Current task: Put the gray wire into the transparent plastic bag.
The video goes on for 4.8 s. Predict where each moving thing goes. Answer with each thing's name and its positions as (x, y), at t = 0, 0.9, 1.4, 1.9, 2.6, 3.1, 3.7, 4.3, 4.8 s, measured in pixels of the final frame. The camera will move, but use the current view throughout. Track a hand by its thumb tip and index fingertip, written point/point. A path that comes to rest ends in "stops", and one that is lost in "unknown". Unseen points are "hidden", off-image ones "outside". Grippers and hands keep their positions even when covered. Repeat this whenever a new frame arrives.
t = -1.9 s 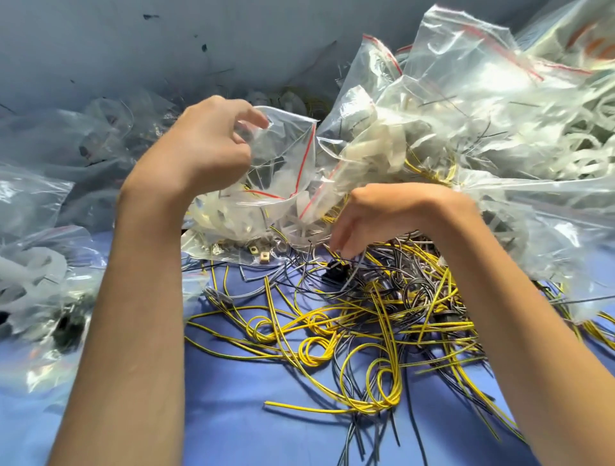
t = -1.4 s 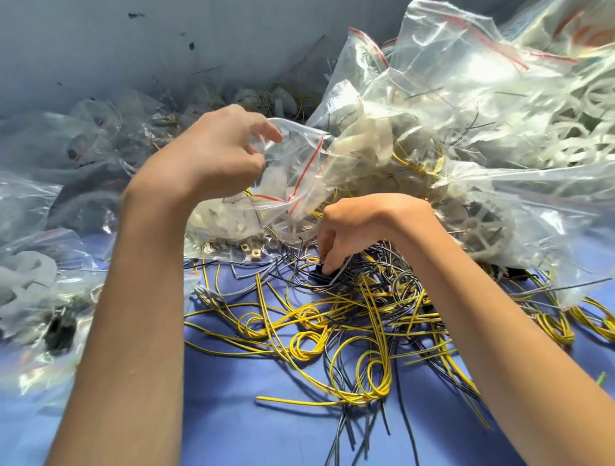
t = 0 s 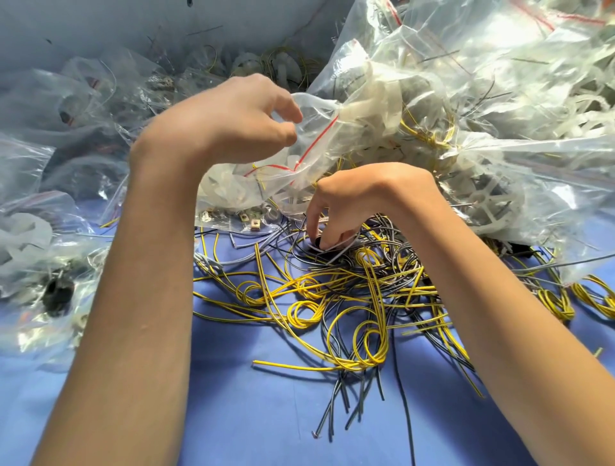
large clear zip bag with white wheels: (274, 168) (262, 158) (257, 159) (315, 189) (314, 174) (313, 168) (248, 171) (248, 204) (249, 201)
black plastic ring: (319, 244) (326, 160) (310, 109) (302, 135) (292, 173) (303, 174) hidden hidden hidden
gray wire: hidden hidden hidden hidden hidden hidden hidden (346, 231) (345, 175)
left hand: (294, 125)/(309, 113) (256, 119)/(288, 89) (282, 89)/(310, 63) (289, 151)/(298, 126) (289, 170)/(261, 182) (283, 177)/(244, 177) (173, 96)/(159, 126) (293, 168)/(321, 160) (317, 168)/(323, 170)
right hand: (316, 245)/(309, 242) (330, 172)/(317, 159) (301, 134)/(282, 106) (338, 161)/(322, 126) (382, 110)/(378, 123) (391, 81)/(380, 100) (356, 97)/(358, 120) (336, 232)/(329, 223) (365, 173)/(339, 157)

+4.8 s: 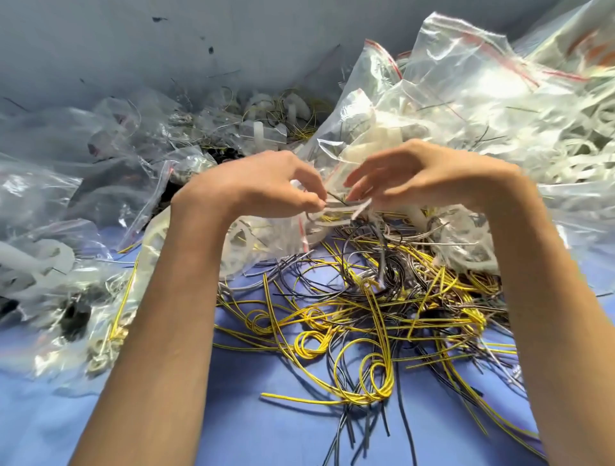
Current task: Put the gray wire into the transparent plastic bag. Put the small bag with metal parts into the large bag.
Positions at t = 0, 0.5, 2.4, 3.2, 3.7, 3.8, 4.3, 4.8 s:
large clear zip bag with white wheels: (261, 233) (261, 233) (254, 224) (214, 217) (200, 198) (193, 193) (204, 197) (255, 208)
gray wire: (351, 211) (376, 229) hidden hidden hidden hidden hidden hidden
small clear bag of metal parts: (217, 239) (217, 239) (217, 239) (217, 239) (217, 239) (245, 240) (255, 196) (342, 122)
left hand: (325, 204)/(331, 206) (286, 215)/(303, 213) (287, 157)/(326, 140) (186, 160)/(216, 144) (139, 127)/(170, 103) (120, 117)/(149, 93) (154, 129)/(200, 109) (303, 132)/(307, 157)
right hand: (370, 210)/(346, 195) (375, 231)/(389, 229) (259, 198)/(249, 186) (302, 183)/(282, 195) (258, 243)/(258, 234) (251, 250)/(258, 231) (285, 196)/(287, 209) (351, 102)/(345, 111)

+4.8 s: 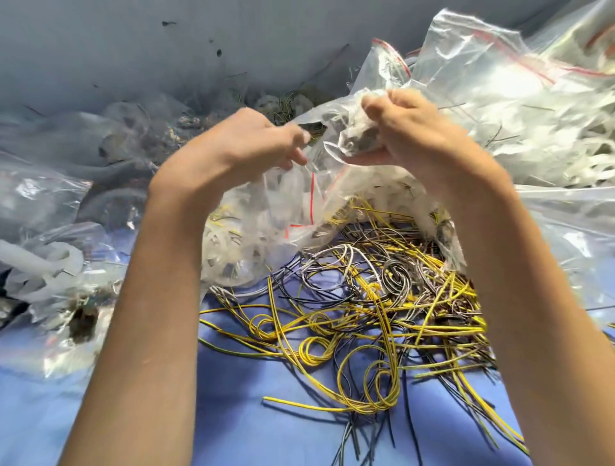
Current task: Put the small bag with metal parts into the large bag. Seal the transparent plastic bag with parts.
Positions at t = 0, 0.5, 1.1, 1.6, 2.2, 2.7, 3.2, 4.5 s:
large clear zip bag with white wheels: (259, 211) (275, 221) (282, 217) (304, 220) (314, 212) (321, 219) (321, 208) (322, 168)
small clear bag of metal parts: (346, 125) (320, 129) (352, 100) (335, 212) hidden hidden hidden (347, 193)
left hand: (308, 134)/(312, 159) (320, 150)/(304, 162) (310, 129)/(337, 102) (299, 149)/(394, 125) (331, 131)/(356, 149) (340, 199)/(345, 192) (357, 181)/(341, 189) (249, 87)/(232, 42)
right hand: (358, 103)/(351, 112) (325, 165)/(329, 134) (315, 143)/(311, 128) (335, 206)/(341, 221) (351, 164)/(361, 189) (383, 169)/(373, 172) (410, 109)/(409, 140) (403, 92)/(404, 107)

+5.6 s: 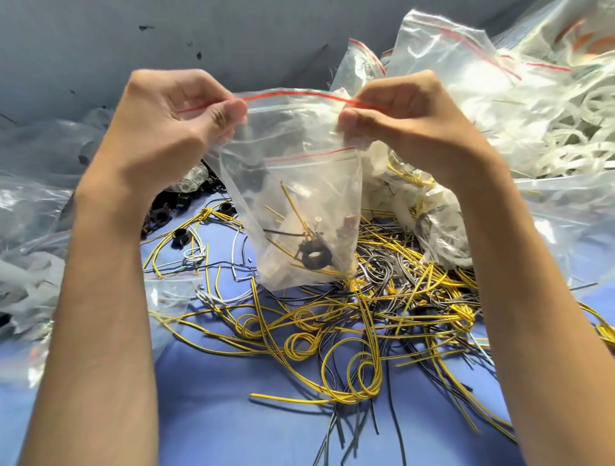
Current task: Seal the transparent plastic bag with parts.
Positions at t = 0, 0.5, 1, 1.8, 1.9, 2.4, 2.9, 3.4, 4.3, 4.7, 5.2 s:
large clear zip bag with white wheels: (298, 187) (296, 190) (297, 201) (300, 209) (300, 209) (296, 208) (300, 203) (297, 198) (300, 194) (301, 192) (270, 174)
black plastic ring: (313, 254) (317, 260) (315, 267) (316, 276) (316, 275) (314, 274) (317, 266) (313, 259) (316, 246) (317, 236) (273, 217)
small clear bag of metal parts: (317, 202) (319, 205) (316, 210) (319, 218) (320, 218) (317, 217) (322, 209) (317, 207) (315, 203) (314, 200) (289, 196)
left hand: (252, 101)/(247, 110) (248, 117)/(243, 114) (275, 127)/(273, 120) (287, 145)/(290, 138) (286, 146)/(290, 140) (286, 137)/(285, 128) (263, 140)/(269, 125) (251, 131)/(246, 118) (224, 108)/(228, 115) (278, 135)/(262, 121) (263, 174)/(235, 87)
right hand: (339, 118)/(332, 126) (338, 122)/(335, 135) (323, 124)/(323, 136) (313, 133)/(309, 145) (314, 132)/(307, 144) (300, 124)/(297, 136) (314, 118)/(308, 133) (335, 132)/(346, 149) (307, 165)/(329, 161) (320, 158)/(321, 161) (290, 134)/(294, 142)

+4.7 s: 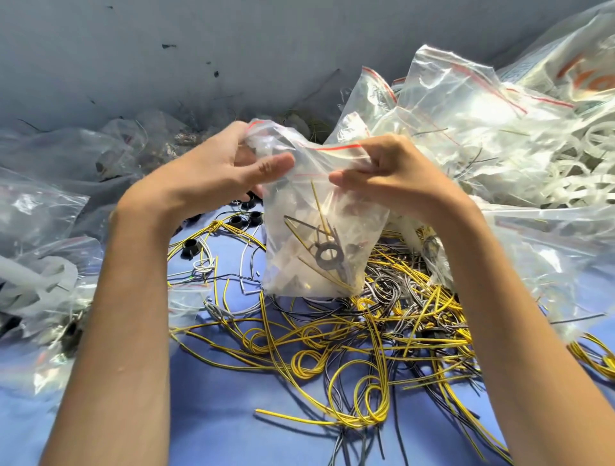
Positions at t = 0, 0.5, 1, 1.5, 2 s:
large clear zip bag with white wheels: (315, 211) (286, 193) (285, 180) (276, 197) (277, 199)
black plastic ring: (329, 255) (286, 234) hidden hidden hidden
small clear bag of metal parts: (327, 219) (302, 214) hidden hidden hidden
left hand: (299, 158)/(281, 143) (280, 193)/(257, 110) (294, 186)/(275, 159) (304, 193)/(300, 170) (314, 198)/(304, 174)
right hand: (334, 179)/(335, 182) (306, 156)/(310, 164) (307, 192)/(309, 184) (286, 164)/(285, 168) (279, 177)/(288, 182)

